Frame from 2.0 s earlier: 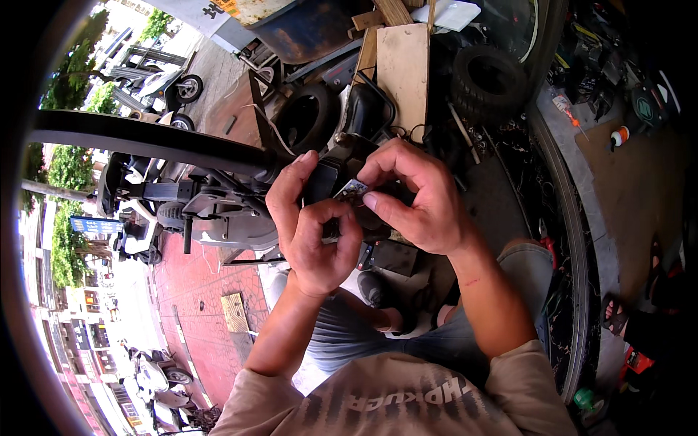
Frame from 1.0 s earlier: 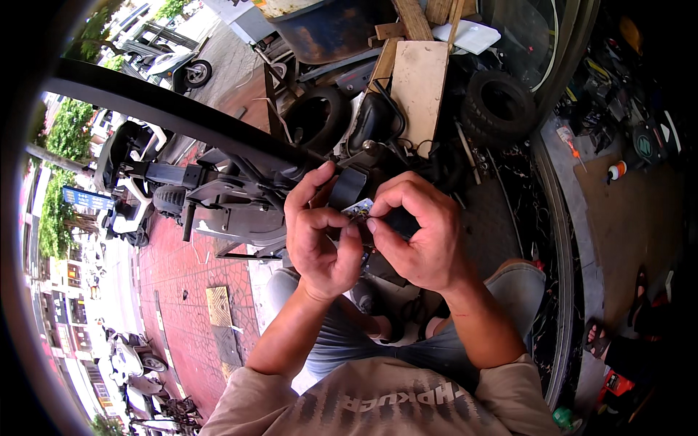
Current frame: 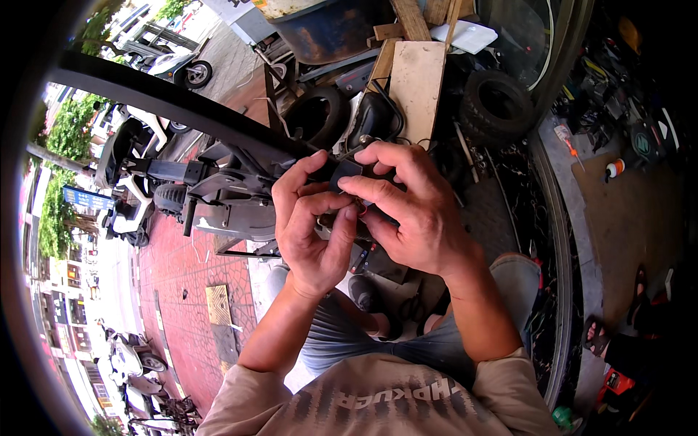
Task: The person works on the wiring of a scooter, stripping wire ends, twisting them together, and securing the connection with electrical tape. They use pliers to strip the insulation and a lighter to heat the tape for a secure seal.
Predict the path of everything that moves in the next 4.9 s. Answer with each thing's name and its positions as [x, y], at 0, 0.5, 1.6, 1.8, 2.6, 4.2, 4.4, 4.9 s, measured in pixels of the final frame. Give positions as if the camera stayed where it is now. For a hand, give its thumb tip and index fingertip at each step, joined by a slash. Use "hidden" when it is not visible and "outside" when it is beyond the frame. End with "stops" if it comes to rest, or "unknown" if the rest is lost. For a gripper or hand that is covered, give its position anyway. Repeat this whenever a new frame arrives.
small circuit board with thin wires: [358, 202] [358, 196] [364, 179] [362, 180] [360, 177] [358, 179] stops
left hand: [350, 206]/[342, 197] [349, 204]/[343, 197] [354, 202]/[354, 189] [352, 202]/[352, 190] [349, 198]/[349, 187] [350, 200]/[347, 191] [349, 194]/[344, 188] [345, 195]/[340, 188]
right hand: [370, 208]/[353, 182] [374, 214]/[366, 187] [376, 192]/[383, 187] [378, 190]/[384, 186] [379, 193]/[379, 184] [370, 198]/[373, 187] [373, 201]/[373, 189] [367, 195]/[370, 184]

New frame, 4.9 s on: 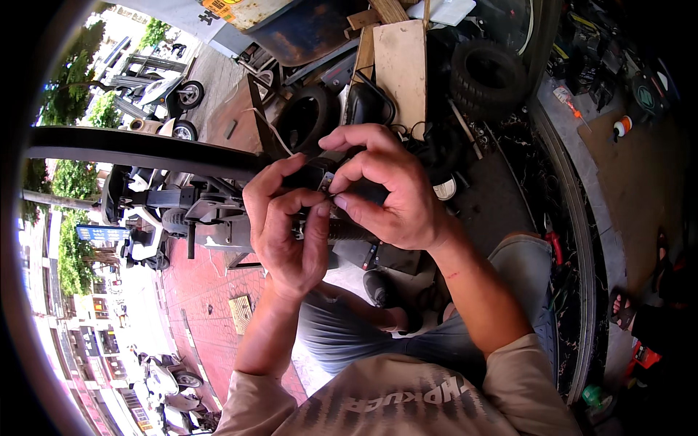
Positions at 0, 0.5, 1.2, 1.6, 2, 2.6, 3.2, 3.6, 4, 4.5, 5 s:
small circuit board with thin wires: [326, 183] [321, 183] [323, 185] [326, 184] [331, 183] [333, 181] [337, 171] [333, 171] [327, 172] [328, 164] [327, 164]
left hand: [322, 201]/[314, 195] [317, 202]/[309, 195] [315, 202]/[315, 198] [317, 206]/[319, 197] [316, 206]/[320, 197] [324, 200]/[328, 192] [327, 191]/[326, 178] [328, 193]/[332, 179] [317, 189]/[330, 175] [321, 183]/[328, 175] [317, 172]/[323, 165]
right hand: [343, 198]/[343, 187] [336, 197]/[340, 190] [340, 196]/[346, 194] [345, 196]/[347, 192] [347, 193]/[351, 193] [349, 191]/[354, 187] [352, 184]/[352, 175] [352, 182]/[348, 174] [348, 185]/[348, 178] [345, 178]/[346, 173] [340, 176]/[343, 165]

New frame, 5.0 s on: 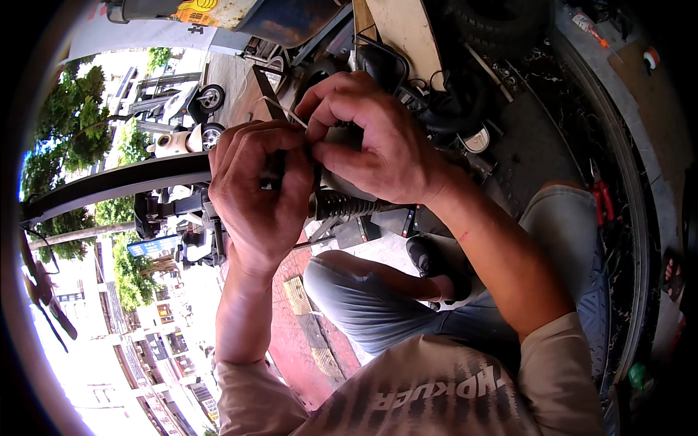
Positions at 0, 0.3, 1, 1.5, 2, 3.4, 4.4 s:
small circuit board with thin wires: [302, 140] [301, 141] [299, 141] [295, 142] [292, 141] [285, 144] [288, 166]
left hand: [294, 150]/[294, 143] [291, 144]/[292, 136] [292, 164]/[290, 153] [296, 163]/[289, 158] [288, 167]/[287, 154] [283, 170]/[276, 162] [292, 184]/[283, 180]
right hand: [323, 149]/[322, 136] [319, 149]/[321, 136] [318, 151]/[321, 143] [317, 156]/[320, 148] [311, 158]/[315, 152] [309, 169]/[304, 157] [307, 170]/[312, 165]

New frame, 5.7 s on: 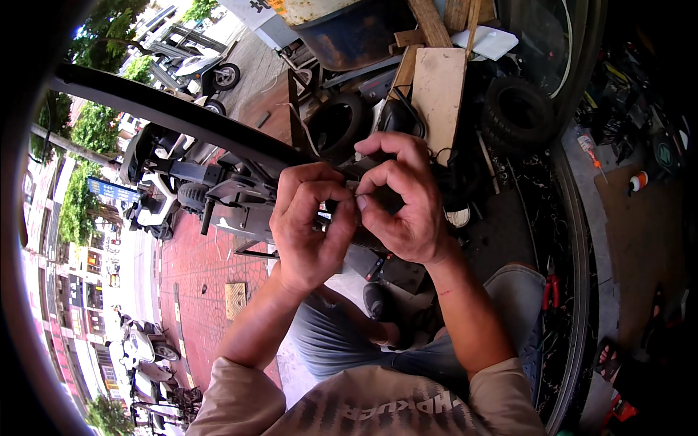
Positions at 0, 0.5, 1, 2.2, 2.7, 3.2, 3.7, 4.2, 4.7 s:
small circuit board with thin wires: [352, 186] [351, 186] [351, 186] [364, 185] [367, 188] stops
left hand: [349, 201]/[345, 194] [347, 200]/[344, 193] [348, 201]/[343, 193] [350, 199]/[354, 190] [354, 197]/[351, 186] [363, 198]/[358, 185] [355, 212]/[366, 174] [359, 212]/[378, 169] [362, 211]/[372, 170]
right hand: [367, 201]/[371, 193] [364, 199]/[369, 193] [366, 199]/[371, 196] [376, 199]/[380, 193] [381, 199]/[384, 195] [386, 198]/[388, 194] [386, 199]/[389, 192] [393, 198]/[392, 186] [384, 197]/[387, 188]

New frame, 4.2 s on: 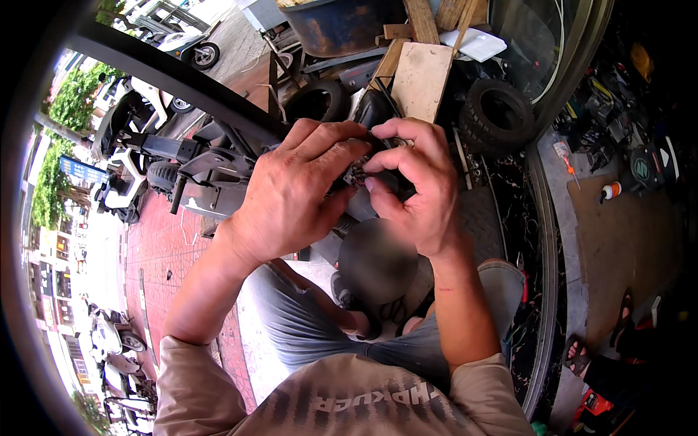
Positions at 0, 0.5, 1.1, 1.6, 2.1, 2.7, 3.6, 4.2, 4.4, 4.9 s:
small circuit board with thin wires: [356, 173] [354, 171] [351, 169] [360, 159] [353, 157] [349, 157] [349, 177] [367, 183] [372, 186] [373, 187]
left hand: [340, 193]/[364, 150] [343, 192]/[358, 151] [335, 178]/[353, 154] [345, 178]/[349, 165] [341, 172]/[341, 165] [340, 174]/[336, 168] [337, 195]/[332, 190] [355, 210]/[351, 202] [355, 264]/[352, 260] [361, 201]/[367, 206]
right hand: [376, 181]/[377, 168] [367, 179]/[371, 170] [362, 179]/[369, 169] [361, 176]/[366, 167] [358, 175]/[365, 165] [357, 177]/[360, 165] [362, 187]/[372, 177] [366, 192]/[363, 196] [371, 197]/[371, 201] [379, 198]/[379, 205]

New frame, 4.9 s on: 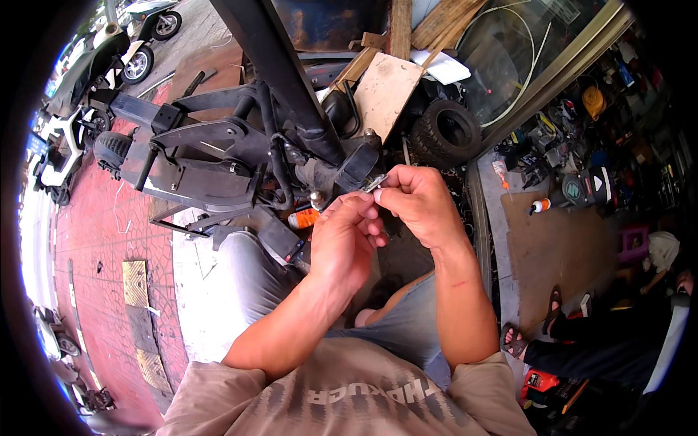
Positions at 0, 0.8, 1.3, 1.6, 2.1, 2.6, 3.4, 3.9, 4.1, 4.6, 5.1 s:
left hand: [362, 194]/[366, 199] [361, 193]/[370, 203] [360, 186]/[370, 196] [364, 183]/[372, 193] [358, 188]/[360, 198] [365, 185]/[376, 189] [362, 184]/[371, 191] [361, 184]/[368, 192] stops
right hand: [378, 193]/[376, 199] [382, 189]/[374, 190] [379, 191]/[376, 190] [385, 191]/[383, 191] [389, 177]/[393, 173] [386, 173]/[393, 169] [385, 171]/[389, 162] [382, 185]/[375, 187] [378, 181]/[372, 185] [378, 178]/[373, 183] [381, 184]/[376, 187]

